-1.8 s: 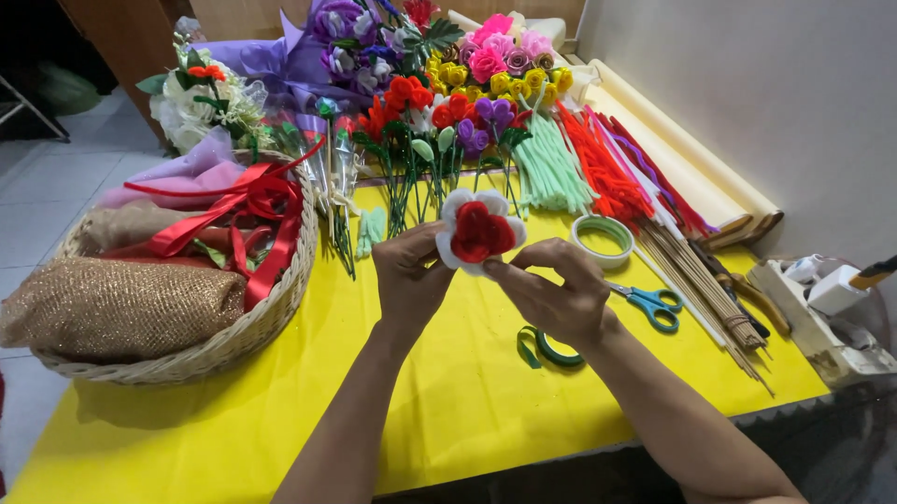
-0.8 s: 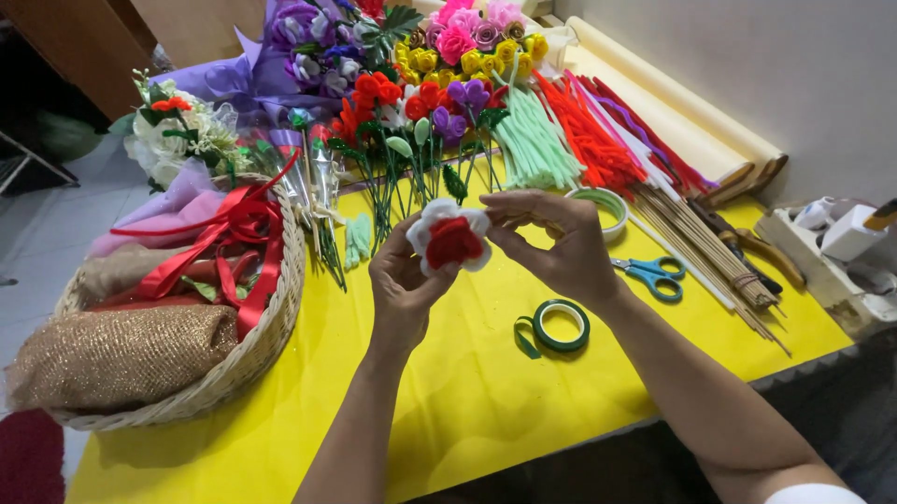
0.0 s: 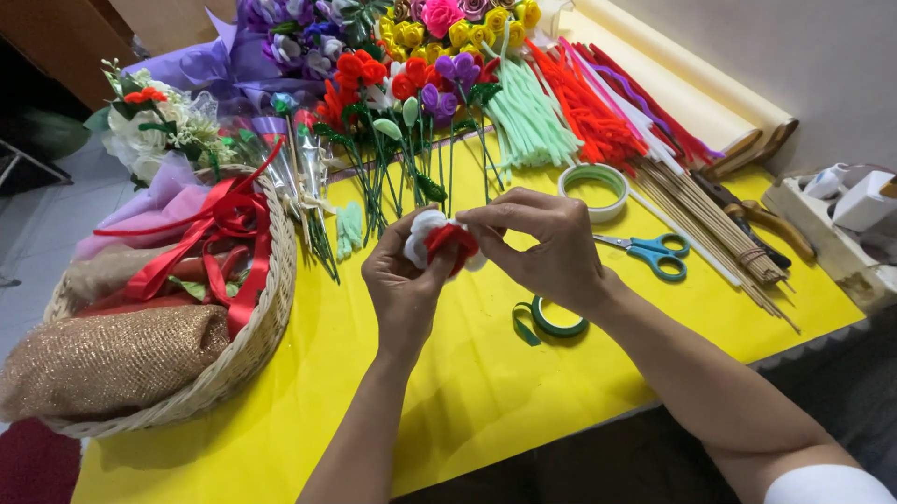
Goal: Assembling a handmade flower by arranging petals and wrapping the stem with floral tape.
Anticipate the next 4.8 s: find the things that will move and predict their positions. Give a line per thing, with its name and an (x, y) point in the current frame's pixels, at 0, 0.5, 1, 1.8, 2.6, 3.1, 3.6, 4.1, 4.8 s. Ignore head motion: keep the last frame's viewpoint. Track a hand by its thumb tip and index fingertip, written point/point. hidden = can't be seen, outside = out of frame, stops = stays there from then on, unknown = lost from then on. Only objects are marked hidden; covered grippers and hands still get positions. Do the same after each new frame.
red and white pipe-cleaner flower with green stem: (444, 244) (445, 243) (448, 242) (464, 259) (462, 265) (437, 235) (443, 244) (436, 241) (449, 239)
left hand: (465, 245)/(435, 213) (461, 245)/(439, 219) (458, 238)/(438, 215) (479, 258)/(469, 234) (486, 266)/(484, 242) (445, 237)/(427, 216) (459, 240)/(445, 224) (451, 232)/(437, 218) (444, 238)/(439, 214)
right hand: (475, 231)/(460, 219) (472, 228)/(457, 219) (488, 204)/(473, 187) (470, 228)/(453, 212) (463, 242)/(457, 250) (486, 227)/(478, 219) (469, 233)/(462, 222) (475, 219)/(467, 216) (488, 211)/(481, 208)

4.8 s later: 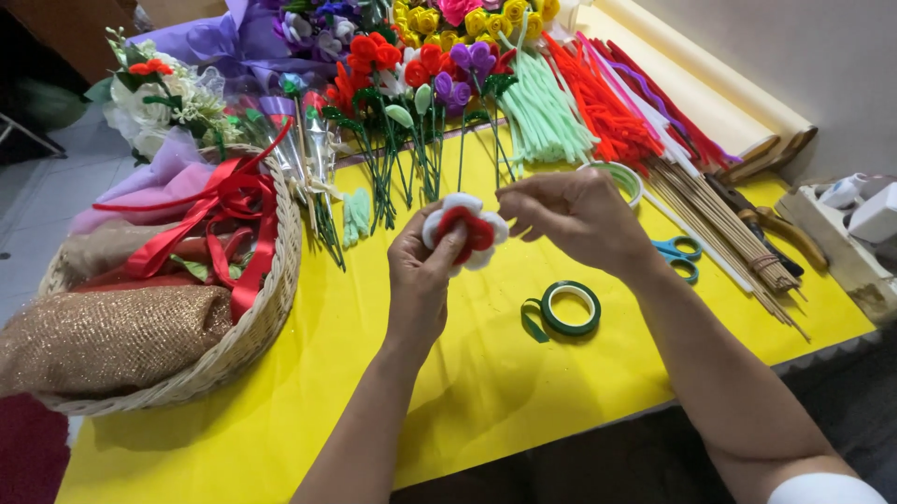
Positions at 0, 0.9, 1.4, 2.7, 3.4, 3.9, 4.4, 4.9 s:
red and white pipe-cleaner flower with green stem: (462, 231) (455, 232) (479, 235) (464, 225) (460, 233) (464, 221) (483, 228) (460, 214)
left hand: (458, 230)/(454, 205) (472, 230)/(442, 194) (475, 232)/(459, 195) (463, 222)/(442, 185) (482, 237)/(452, 198) (441, 231)/(444, 189) (471, 234)/(466, 196) (403, 219)/(432, 185)
right hand: (508, 203)/(499, 201) (503, 205)/(494, 207) (502, 214)/(495, 192) (523, 178)/(504, 174) (493, 227)/(494, 228) (505, 221)/(489, 194) (503, 218)/(500, 219) (504, 224)/(496, 203)

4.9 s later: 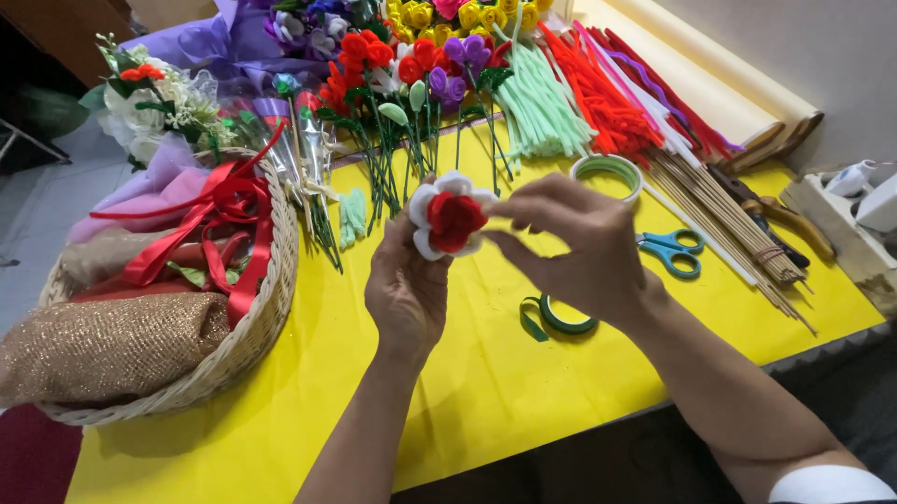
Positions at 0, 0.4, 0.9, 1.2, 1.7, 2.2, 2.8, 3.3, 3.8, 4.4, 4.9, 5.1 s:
red and white pipe-cleaner flower with green stem: (451, 217) (453, 220) (454, 220) (457, 222) (474, 238) (455, 216) (513, 130) (470, 210) (436, 226) (447, 234) (440, 238) (457, 241)
left hand: (393, 225)/(423, 189) (416, 234)/(426, 191) (419, 230)/(425, 189) (414, 224)/(436, 184) (486, 249)/(479, 200) (404, 228)/(428, 173) (416, 222)/(379, 152) (467, 239)/(454, 210) (431, 230)/(422, 226) (462, 231)/(438, 197) (458, 237)/(429, 198) (468, 249)/(439, 181)
right hand: (495, 227)/(485, 207) (459, 248)/(454, 234) (463, 246)/(457, 246) (488, 228)/(470, 214) (481, 225)/(472, 227) (523, 178)/(504, 166) (483, 190)/(470, 192) (495, 211)/(488, 217) (501, 193)/(473, 191) (484, 230)/(474, 200) (479, 229)/(462, 217) (483, 217)/(473, 193)

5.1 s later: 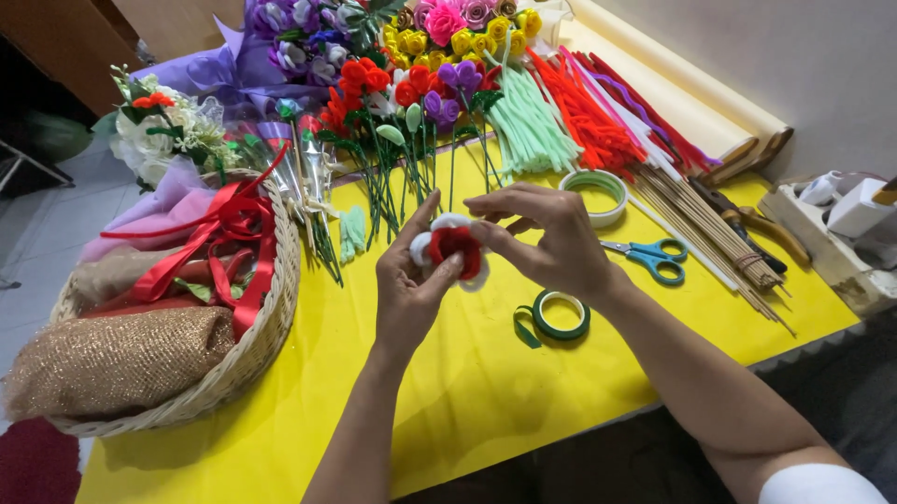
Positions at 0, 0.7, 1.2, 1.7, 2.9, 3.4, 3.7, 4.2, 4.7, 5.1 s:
red and white pipe-cleaner flower with green stem: (451, 251) (486, 271) (483, 264) (482, 266) (468, 242) (442, 224) (444, 229) (446, 227) (452, 226) (462, 223)
left hand: (463, 259)/(434, 195) (485, 275)/(468, 205) (473, 260)/(476, 234) (467, 258)/(475, 235) (472, 255)/(459, 220) (444, 241)/(424, 210) (453, 244)/(434, 212) (419, 252)/(411, 191) (449, 233)/(434, 191) (466, 240)/(446, 190)
right hand: (475, 228)/(466, 205) (482, 240)/(464, 226) (491, 229)/(482, 223) (488, 243)/(481, 237) (492, 233)/(486, 231) (481, 261)/(484, 241) (474, 249)/(470, 249) (490, 212)/(476, 180) (489, 206)/(479, 178) (499, 224)/(488, 200)

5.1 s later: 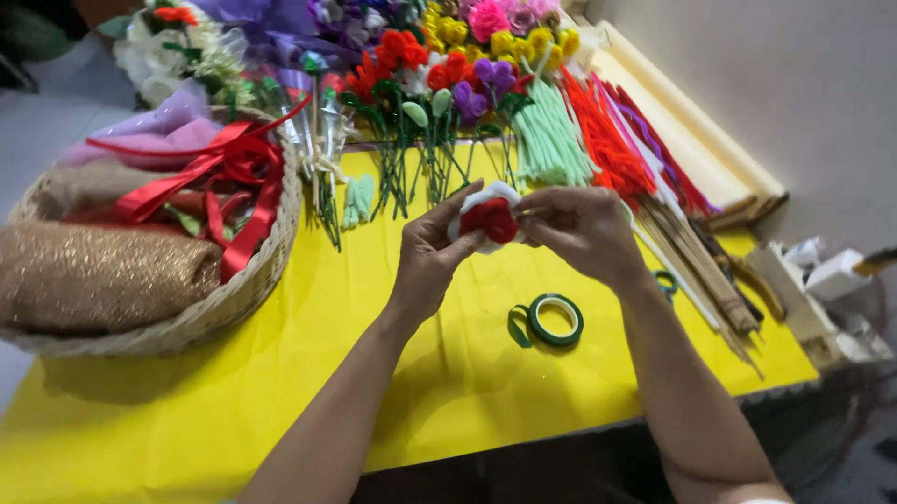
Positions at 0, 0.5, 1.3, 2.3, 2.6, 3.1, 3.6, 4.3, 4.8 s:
red and white pipe-cleaner flower with green stem: (488, 218) (521, 214) (523, 247) (544, 257) (622, 208) (575, 213) (538, 233) (559, 327) (561, 347)
left hand: (488, 236)/(480, 182) (515, 234)/(512, 178) (522, 254)/(523, 221) (481, 251)/(519, 203) (490, 236)/(495, 186) (520, 255)/(526, 236) (505, 253)/(512, 241) (523, 266)/(534, 257) (521, 270)/(535, 264)
right hand: (523, 227)/(517, 202) (540, 204)/(539, 176) (540, 224)/(533, 217) (523, 261)/(514, 232) (561, 214)/(551, 200) (545, 242)/(540, 226) (553, 246)/(553, 223) (542, 254)/(533, 248) (554, 260)/(540, 255)

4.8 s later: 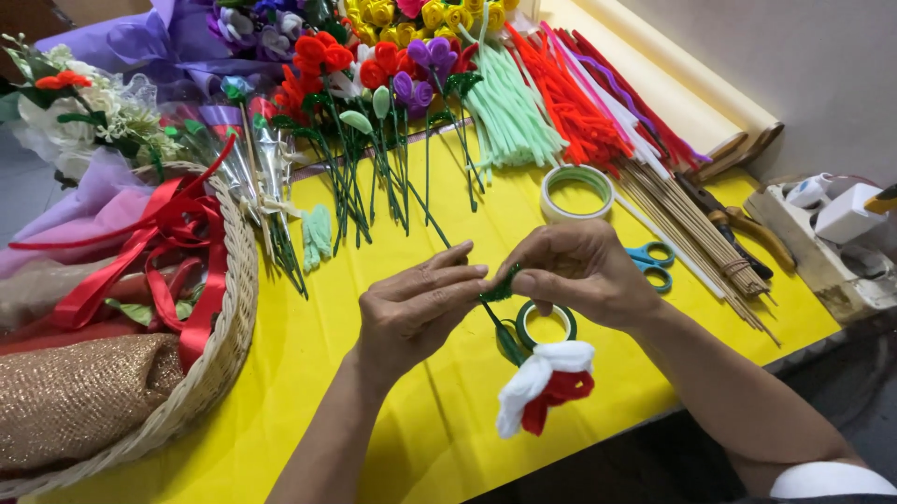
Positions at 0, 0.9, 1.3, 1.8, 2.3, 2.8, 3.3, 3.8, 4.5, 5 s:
red and white pipe-cleaner flower with green stem: (540, 381) (529, 379) (528, 380) (517, 374) (405, 196) (428, 173) (470, 201) (478, 253) (452, 234) (469, 290)
left hand: (480, 297)/(493, 291) (485, 300)/(493, 294) (484, 301)/(491, 297) (485, 297)/(490, 289) (437, 261)/(440, 256) (445, 259)/(444, 237) (468, 273)/(468, 255) (448, 243)/(449, 229) (440, 245)/(439, 230) (448, 266)/(449, 248)
right hand: (514, 281)/(499, 276) (505, 271)/(495, 250) (513, 284)/(494, 252) (513, 263)/(496, 243) (457, 291)/(450, 257) (452, 286)/(442, 284) (488, 246)/(493, 219) (482, 250)/(482, 218) (487, 229)/(476, 215) (477, 241)/(470, 249)

